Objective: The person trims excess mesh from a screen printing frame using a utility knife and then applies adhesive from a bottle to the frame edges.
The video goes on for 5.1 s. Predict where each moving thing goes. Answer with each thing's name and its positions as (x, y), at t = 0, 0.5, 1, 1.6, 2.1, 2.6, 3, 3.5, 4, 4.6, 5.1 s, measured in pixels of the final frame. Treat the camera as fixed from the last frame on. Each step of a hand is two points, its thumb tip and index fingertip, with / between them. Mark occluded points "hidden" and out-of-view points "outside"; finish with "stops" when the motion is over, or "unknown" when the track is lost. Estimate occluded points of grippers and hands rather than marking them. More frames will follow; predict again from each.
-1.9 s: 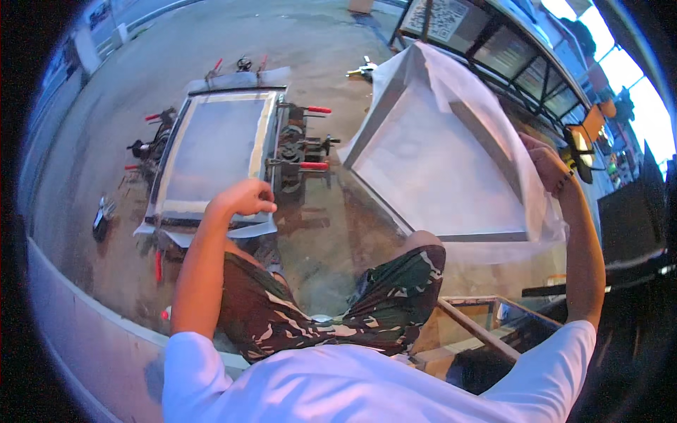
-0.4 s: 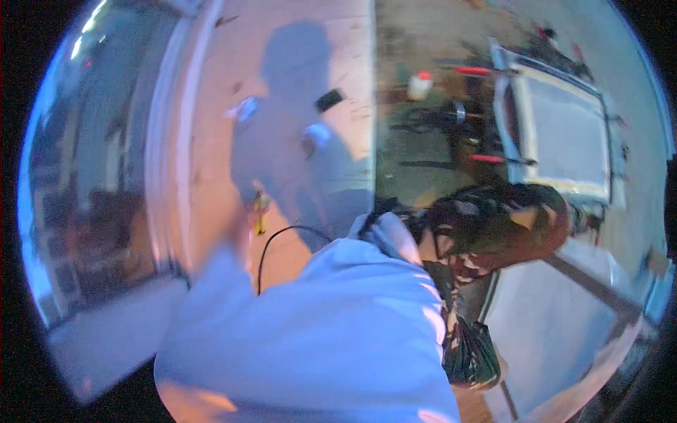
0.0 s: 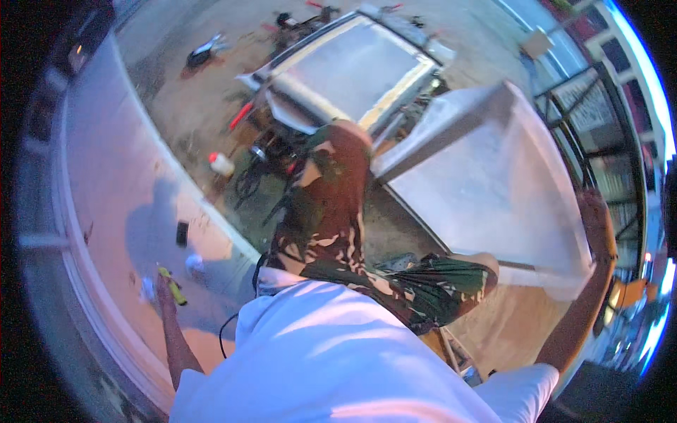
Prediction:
wooden screen frame with loose white mesh: (487, 190) (526, 206) (524, 198) (526, 196) (516, 194) (517, 194) (515, 188) (516, 180) (498, 171) (505, 161) (509, 167)
yellow utility knife: (172, 287) (472, 84) (492, 68) (472, 119) (457, 31) (479, 63) (468, 79) (485, 69) (468, 66) (426, 16) (445, 19)
left hand: (170, 276)/(168, 273) (473, 122)/(498, 77) (503, 97)/(500, 87) (473, 114)/(486, 110) (475, 42)/(469, 34) (490, 90)/(493, 69) (491, 95)/(489, 77) (504, 100)/(508, 86) (485, 79)/(484, 69) (428, 14)/(431, 11) (445, 22)/(448, 17)
right hand: (581, 196)/(578, 195) (564, 230)/(569, 209) (565, 256)/(587, 229) (606, 196)/(591, 191) (597, 193)/(582, 189) (596, 175)/(643, 149) (637, 143)/(638, 120) (655, 143)/(655, 138) (524, 110)/(518, 97) (527, 90)/(522, 84) (525, 92)/(519, 88)

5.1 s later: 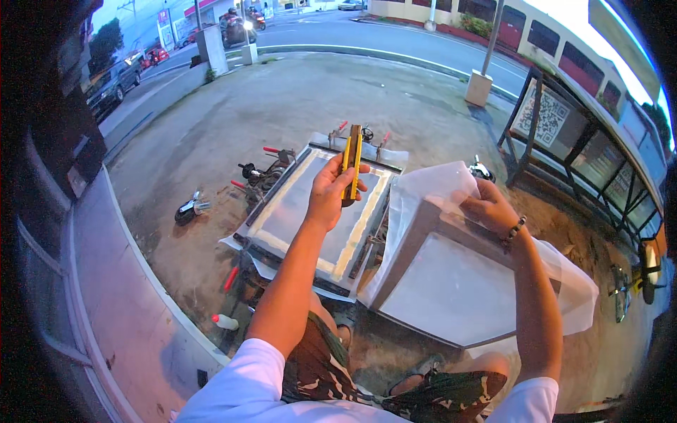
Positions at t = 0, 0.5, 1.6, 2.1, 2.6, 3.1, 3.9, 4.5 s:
wooden screen frame with loose white mesh: (463, 283) (463, 285) (476, 276) (470, 278) (469, 279) (470, 281) (465, 276) (471, 278)
yellow utility knife: (351, 164) (357, 165) (420, 224) (425, 227) (429, 228) (433, 224) (400, 230) (404, 238)
left hand: (352, 168)/(357, 156) (357, 167)/(354, 172) (422, 236)/(423, 214) (427, 235)/(430, 202) (430, 234)/(433, 203) (434, 232)/(436, 199) (401, 218)/(411, 220) (417, 233)/(416, 220)
right hand: (456, 197)/(451, 193) (455, 202)/(451, 195) (456, 157)/(457, 184) (450, 182)/(447, 183) (447, 173)/(450, 184) (446, 174)/(448, 183) (449, 171)/(450, 177) (449, 182)/(450, 176)

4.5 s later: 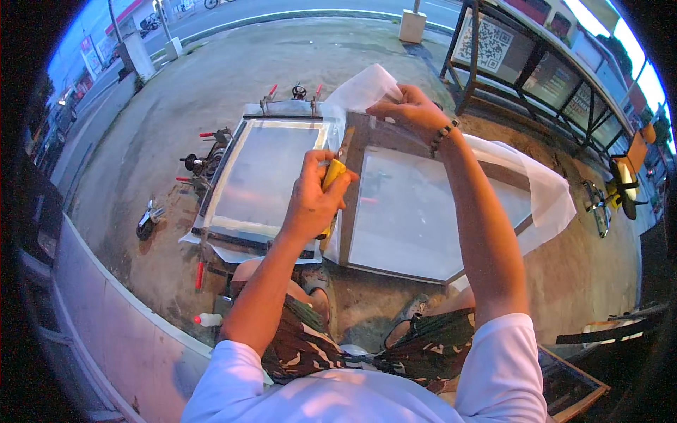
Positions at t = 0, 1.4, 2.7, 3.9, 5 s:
wooden screen frame with loose white mesh: (423, 209) (424, 220) (430, 254) (442, 258) (443, 257)
yellow utility knife: (334, 182) (350, 157) (324, 246) (322, 196) (317, 151)
left hand: (346, 173)/(343, 159) (361, 161)/(355, 129) (339, 197)/(349, 203) (356, 149)/(363, 166) (349, 117)/(353, 135)
right hand: (371, 111)/(373, 105) (368, 112)/(369, 111) (359, 131)/(370, 119) (399, 123)/(388, 84) (398, 122)/(392, 85)

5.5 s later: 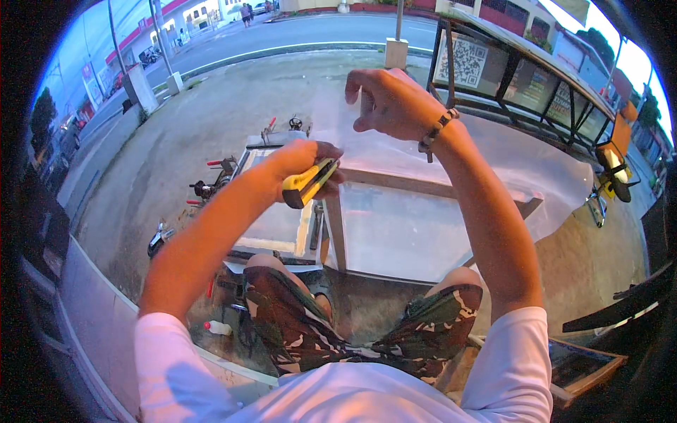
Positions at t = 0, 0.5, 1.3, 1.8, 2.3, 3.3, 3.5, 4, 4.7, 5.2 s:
wooden screen frame with loose white mesh: (407, 224) (404, 223) (414, 217) (418, 220) (411, 216) (421, 219) (412, 212) (417, 208) (419, 209) (418, 213)
yellow utility knife: (311, 182) (309, 108) (337, 135) (341, 142) (333, 118) (377, 216) (441, 249) (488, 204) (489, 209) (448, 263)
left hand: (338, 149)/(339, 164) (318, 142)/(331, 132) (356, 158)/(346, 136) (353, 153)/(347, 142) (351, 127)/(347, 118) (383, 176)/(390, 176) (467, 233)/(463, 232) (490, 209)/(488, 206) (492, 211)/(489, 209) (476, 230)/(477, 237)
right hand: (361, 121)/(359, 100) (355, 110)/(350, 82) (384, 136)/(383, 93) (546, 189)/(542, 156) (550, 183)/(549, 166) (509, 199)/(509, 183) (501, 189)/(501, 178) (502, 178)/(509, 175) (503, 178)/(507, 174) (509, 188)/(508, 180)

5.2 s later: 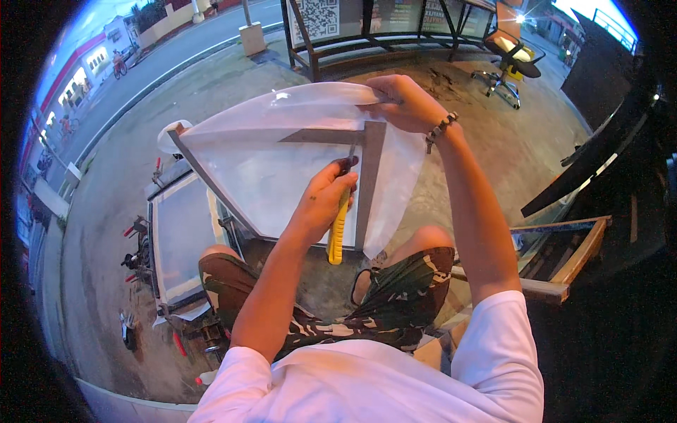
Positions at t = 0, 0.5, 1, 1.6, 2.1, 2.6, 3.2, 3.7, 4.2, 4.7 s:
wooden screen frame with loose white mesh: (284, 182) (282, 187) (275, 189) (291, 192) (295, 196) (309, 191) (298, 191) (297, 214) (307, 222) (296, 214)
yellow utility knife: (340, 215) (342, 206) (332, 189) outside (283, 131) (363, 122) (364, 111) (309, 103) (285, 135) (295, 128)
left hand: (349, 168)/(359, 173) (357, 156)/(364, 170) (352, 141)/(363, 148) outside (308, 159)/(302, 131) (367, 149)/(368, 122) (364, 148)/(367, 110) (321, 138)/(317, 104) (283, 173)/(286, 138) (294, 161)/(300, 132)
right hand: (369, 108)/(366, 100) (379, 107)/(388, 96) (375, 107)/(383, 92) (389, 100)/(394, 68) (393, 99)/(392, 88) (421, 130)/(427, 115) (401, 142)/(389, 95) (442, 127)/(423, 118) (460, 126)/(445, 118) (463, 119)/(452, 116)

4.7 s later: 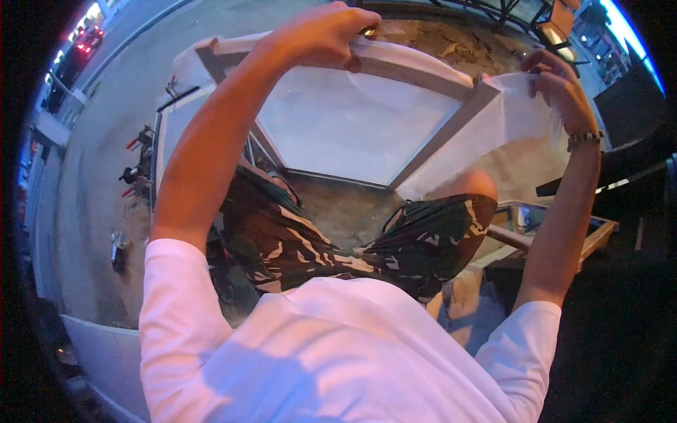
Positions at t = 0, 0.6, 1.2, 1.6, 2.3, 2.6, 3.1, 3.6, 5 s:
wooden screen frame with loose white mesh: (347, 118) (359, 99) (353, 88) (353, 86) (356, 84) (355, 85) (359, 85) (357, 83) (370, 84)
yellow utility knife: (365, 31) outside (427, 118) (446, 104) (457, 107) (462, 107) (476, 112) (485, 113) (510, 169)
left hand: (355, 64)/(370, 36) (362, 1)/outside (451, 74)/(451, 71) (463, 77)/(462, 65) (472, 78)/(463, 56) (474, 77)/(470, 57) (484, 81)/(484, 72) (493, 79)/(481, 73) (525, 152)/(518, 142)
right hand: (538, 78)/(527, 72) (504, 65)/(513, 53) (495, 44)/(493, 35) (479, 57)/(481, 48) (477, 47)/(480, 44) (474, 48)/(477, 44) (480, 50)/(483, 44) (481, 51)/(483, 43) (505, 38)/(507, 33)

